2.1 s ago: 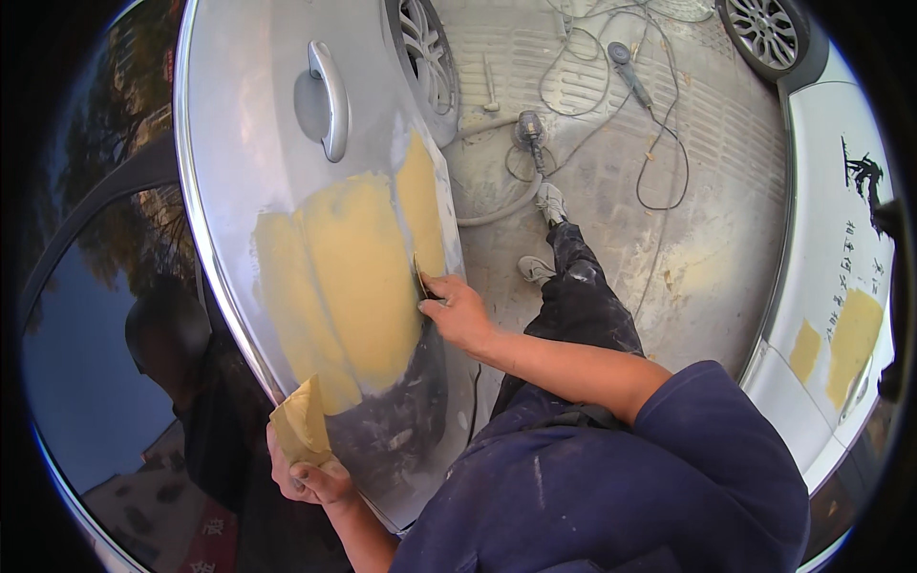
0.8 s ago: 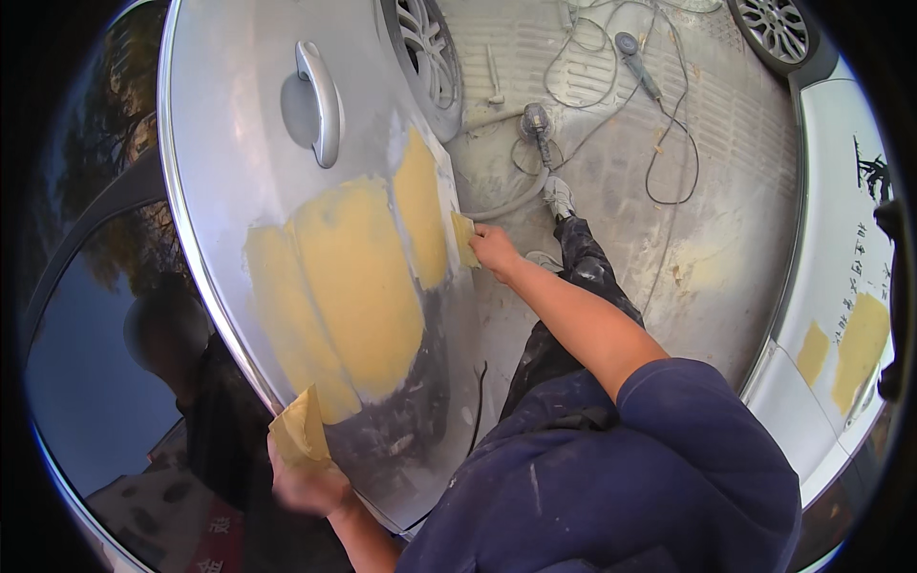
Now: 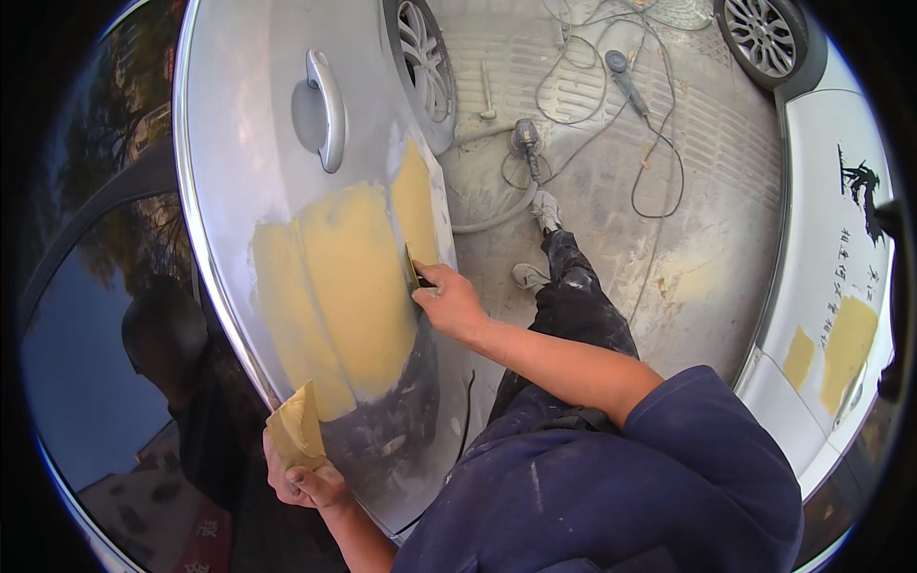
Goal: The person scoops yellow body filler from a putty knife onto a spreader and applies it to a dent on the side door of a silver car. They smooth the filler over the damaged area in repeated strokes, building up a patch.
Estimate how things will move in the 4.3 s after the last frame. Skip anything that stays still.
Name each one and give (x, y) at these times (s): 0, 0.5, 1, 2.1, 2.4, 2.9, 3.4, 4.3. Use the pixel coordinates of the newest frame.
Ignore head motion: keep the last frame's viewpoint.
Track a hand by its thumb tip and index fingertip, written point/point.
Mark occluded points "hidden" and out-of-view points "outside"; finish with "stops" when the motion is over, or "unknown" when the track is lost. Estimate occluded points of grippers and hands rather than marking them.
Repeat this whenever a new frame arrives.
small flat filler spreader: (414, 269) (451, 227) (425, 219) (428, 197) (394, 202) (439, 178) (408, 186) (435, 240)
right hand: (420, 291)/(417, 262) (452, 224)/(443, 221) (428, 232)/(421, 220) (428, 196)/(423, 191) (408, 216)/(403, 198) (441, 175)/(434, 171) (423, 200)/(415, 185) (437, 242)/(432, 236)

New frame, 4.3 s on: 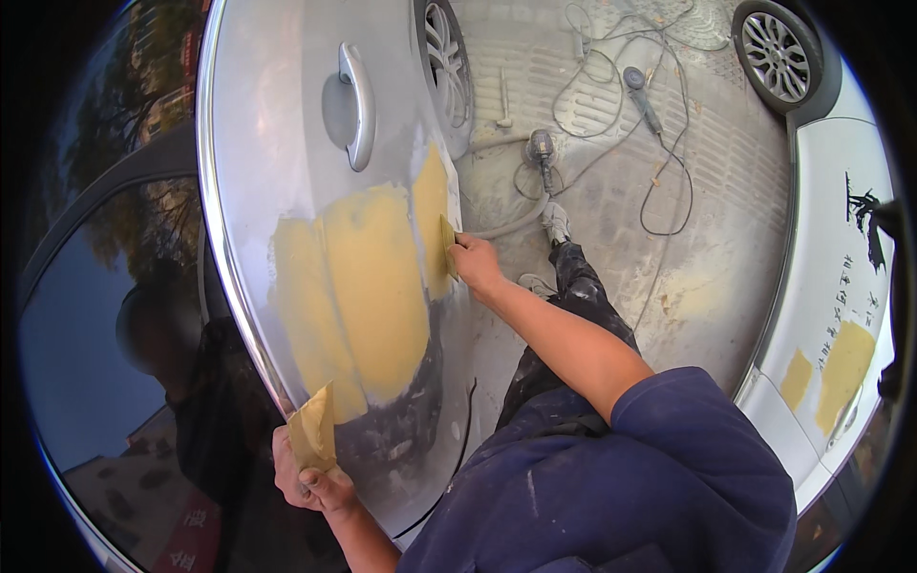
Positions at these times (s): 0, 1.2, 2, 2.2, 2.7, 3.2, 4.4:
wide putty knife loaded with yellow filler: (312, 430) (313, 430) (303, 428) (305, 427) (312, 438) (501, 464) (619, 359)
small flat filler spreader: (449, 245) (432, 216) (458, 261) (451, 261) (443, 314) (615, 476) (636, 315)
left hand: (306, 477)/(300, 416) (304, 477)/(292, 416) (290, 473)/(294, 420) (292, 474)/(299, 419) (295, 481)/(310, 435) (440, 487)/(483, 436) (622, 389)/(609, 358)
right hand: (451, 248)/(445, 241) (440, 234)/(436, 214) (461, 261)/(453, 256) (453, 264)/(447, 255) (454, 317)/(441, 308) (638, 486)/(626, 455) (659, 320)/(639, 309)

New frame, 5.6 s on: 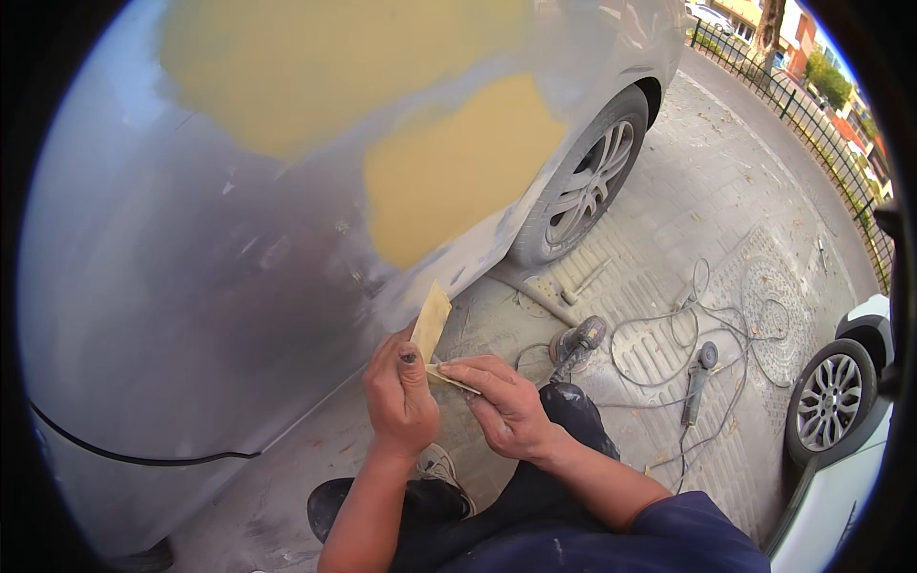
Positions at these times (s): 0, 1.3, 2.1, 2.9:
wide putty knife loaded with yellow filler: (428, 324) (428, 347) (301, 354) (262, 370)
small flat filler spreader: (453, 380) (489, 341) (532, 201) (400, 272)
left hand: (410, 344)/(425, 321) (359, 353)/(402, 322) (234, 395)/(272, 346) (208, 420)/(236, 362)
right hand: (473, 399)/(448, 370) (508, 375)/(472, 357) (531, 205)/(536, 185) (393, 302)/(404, 256)

